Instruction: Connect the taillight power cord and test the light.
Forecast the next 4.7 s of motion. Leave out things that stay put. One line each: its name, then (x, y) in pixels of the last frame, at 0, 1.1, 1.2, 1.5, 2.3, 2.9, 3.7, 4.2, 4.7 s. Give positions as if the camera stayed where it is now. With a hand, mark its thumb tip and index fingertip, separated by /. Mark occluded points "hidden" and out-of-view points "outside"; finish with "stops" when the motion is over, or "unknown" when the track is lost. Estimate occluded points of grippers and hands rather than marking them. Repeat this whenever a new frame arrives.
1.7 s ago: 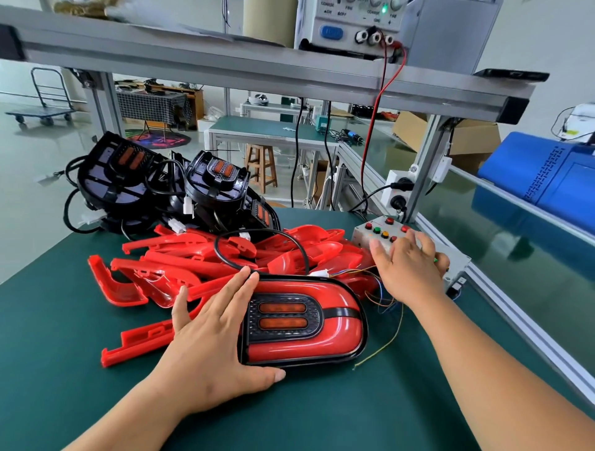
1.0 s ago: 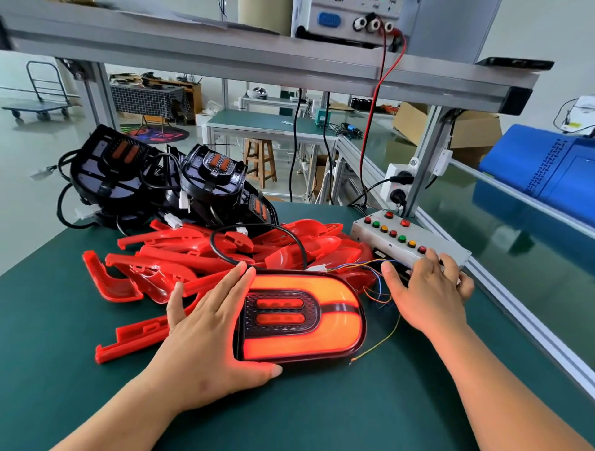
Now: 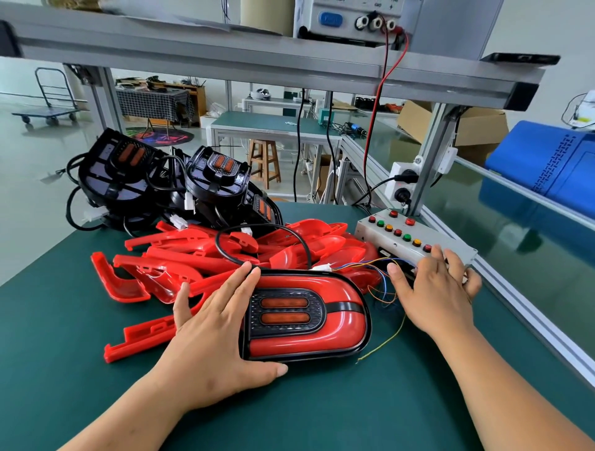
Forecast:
white test connector with colored wires: (324, 268) (324, 268) (324, 268) (324, 268) (324, 268) (324, 268) (324, 268) (316, 267) (328, 238)
left hand: (289, 367)/(249, 259) (289, 367)/(248, 259) (289, 367)/(248, 258) (290, 365)/(248, 255) (288, 367)/(245, 258) (289, 366)/(246, 258) (289, 368)/(247, 258) (273, 274)/(263, 228) (329, 236)/(308, 244)
right hand: (392, 267)/(422, 270) (365, 250)/(387, 243) (360, 250)/(383, 241) (353, 246)/(379, 229) (353, 247)/(380, 232) (351, 230)/(370, 216) (344, 229)/(365, 242) (313, 258)/(324, 269) (333, 226)/(346, 248)

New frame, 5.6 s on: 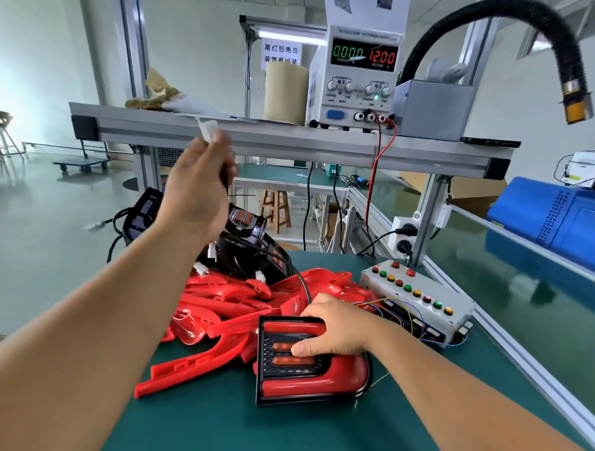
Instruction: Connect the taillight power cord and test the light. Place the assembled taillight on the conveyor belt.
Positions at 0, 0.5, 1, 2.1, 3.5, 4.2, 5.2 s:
red and black assembled taillight: (312, 361) (315, 363) (308, 276) (253, 243) (368, 270) (568, 242) outside
left hand: (224, 135)/(226, 148) (86, 208)/(99, 213) (168, 289)/(175, 299) (224, 242)/(249, 233) (362, 253)/(378, 262) (524, 220)/(553, 231) outside
right hand: (290, 350)/(296, 318) (293, 356)/(295, 330) (313, 256)/(310, 254) (336, 248)/(329, 275) (410, 244)/(369, 254) outside outside

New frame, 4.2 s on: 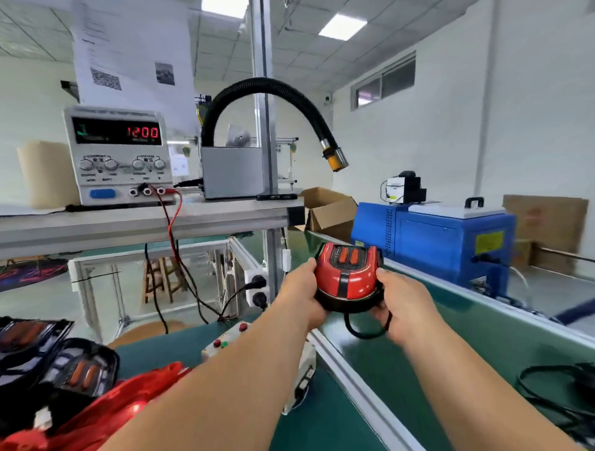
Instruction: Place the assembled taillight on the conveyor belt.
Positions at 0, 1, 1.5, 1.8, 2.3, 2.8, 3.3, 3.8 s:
red and black assembled taillight: (348, 275) (444, 365) (445, 406) (435, 396) (497, 428) outside outside outside
left hand: (315, 262)/(339, 266) (421, 338)/(441, 339) (406, 379)/(430, 386) (402, 375)/(425, 383) unknown
right hand: (372, 272)/(366, 269) (485, 375)/(480, 356) (523, 417)/(490, 405) (505, 371)/(529, 378) unknown

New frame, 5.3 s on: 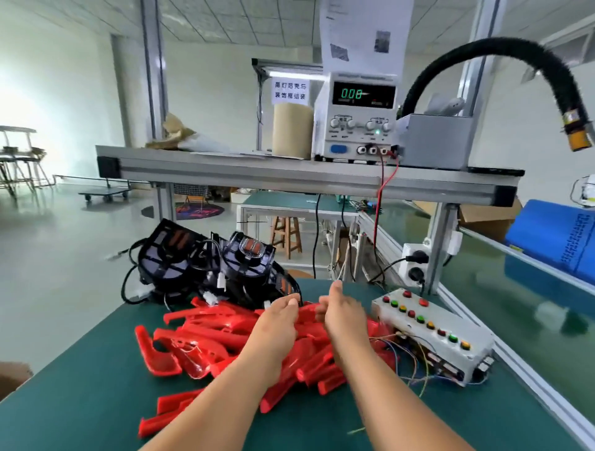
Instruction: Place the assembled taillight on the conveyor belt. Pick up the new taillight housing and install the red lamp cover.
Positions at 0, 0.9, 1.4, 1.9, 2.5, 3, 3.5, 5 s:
black taillight housing with cord: (247, 257) (243, 256) (266, 256) (299, 386) (330, 431) (383, 442) (363, 450) (339, 413)
left hand: (292, 300)/(304, 293) (225, 260)/(224, 276) (235, 268)/(254, 278) (236, 281)/(281, 300) (290, 331)/(302, 335) (246, 330)/(253, 320) (323, 393)/(339, 377) (314, 300)/(313, 274)
right hand: (338, 279)/(314, 301) (278, 272)/(265, 294) (298, 258)/(282, 275) (349, 378)/(335, 383) (373, 403)/(371, 439) (401, 392)/(414, 419) (382, 403)/(413, 429) (356, 307)/(343, 303)

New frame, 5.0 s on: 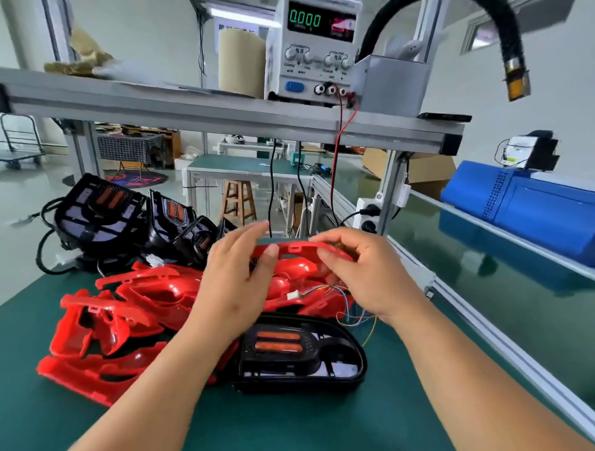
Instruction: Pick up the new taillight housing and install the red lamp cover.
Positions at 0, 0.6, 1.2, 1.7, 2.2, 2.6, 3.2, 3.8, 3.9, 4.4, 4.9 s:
black taillight housing with cord: (299, 353) (299, 353) (299, 348) (293, 349) (303, 346) (309, 324) (311, 327) (325, 344) (324, 343) (315, 348) (312, 350)
curved red lamp cover: (299, 251) (325, 349) (318, 370) (311, 378) (307, 384) (310, 366) (312, 370) (327, 379) (324, 376) (318, 381) (317, 381)
left hand: (274, 244)/(272, 220) (299, 343)/(306, 336) (297, 375)/(295, 352) (285, 387)/(291, 374) (273, 371)/(248, 322) (264, 356)/(266, 296) (262, 361)/(263, 303) (274, 367)/(271, 325) (223, 319)/(228, 310) (181, 316)/(183, 303) (269, 248)/(271, 223)
right hand: (318, 249)/(305, 244) (349, 339)/(344, 324) (342, 351)/(342, 354) (333, 358)/(341, 321) (340, 376)/(341, 327) (347, 367)/(346, 310) (350, 362)/(349, 313) (365, 346)/(353, 314) (365, 350)/(352, 318) (357, 346)/(347, 316) (356, 349)/(345, 316)

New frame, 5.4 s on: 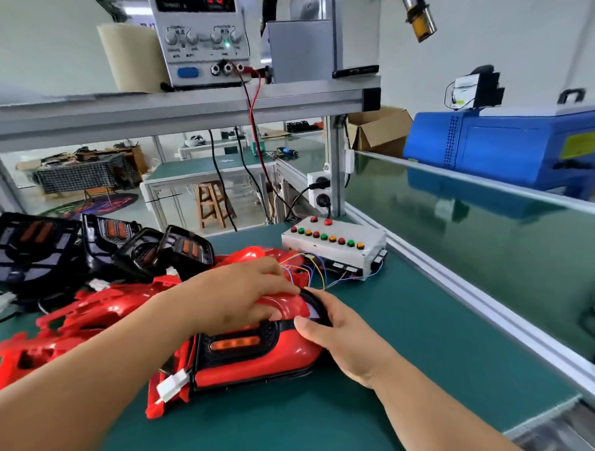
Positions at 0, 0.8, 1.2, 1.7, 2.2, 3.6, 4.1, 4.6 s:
black taillight housing with cord: (260, 339) (259, 340) (259, 339) (257, 340) (256, 340) (259, 326) (262, 325) (261, 330)
curved red lamp cover: (265, 364) (263, 369) (262, 368) (265, 371) (266, 370) (318, 421) (278, 377) (272, 350)
curved red lamp cover: (274, 305) (267, 303) (269, 305) (263, 305) (258, 304) stops
left hand: (285, 309)/(305, 281) (228, 309)/(240, 280) (226, 309)/(249, 285) (227, 308)/(229, 273) (217, 309)/(225, 289) unknown
right hand: (292, 324)/(294, 293) (291, 327)/(295, 290) (290, 324)/(293, 293) (306, 294)/(290, 291) (301, 293)/(288, 287) (299, 286)/(292, 289) (308, 283)/(291, 297) (302, 282)/(289, 290)

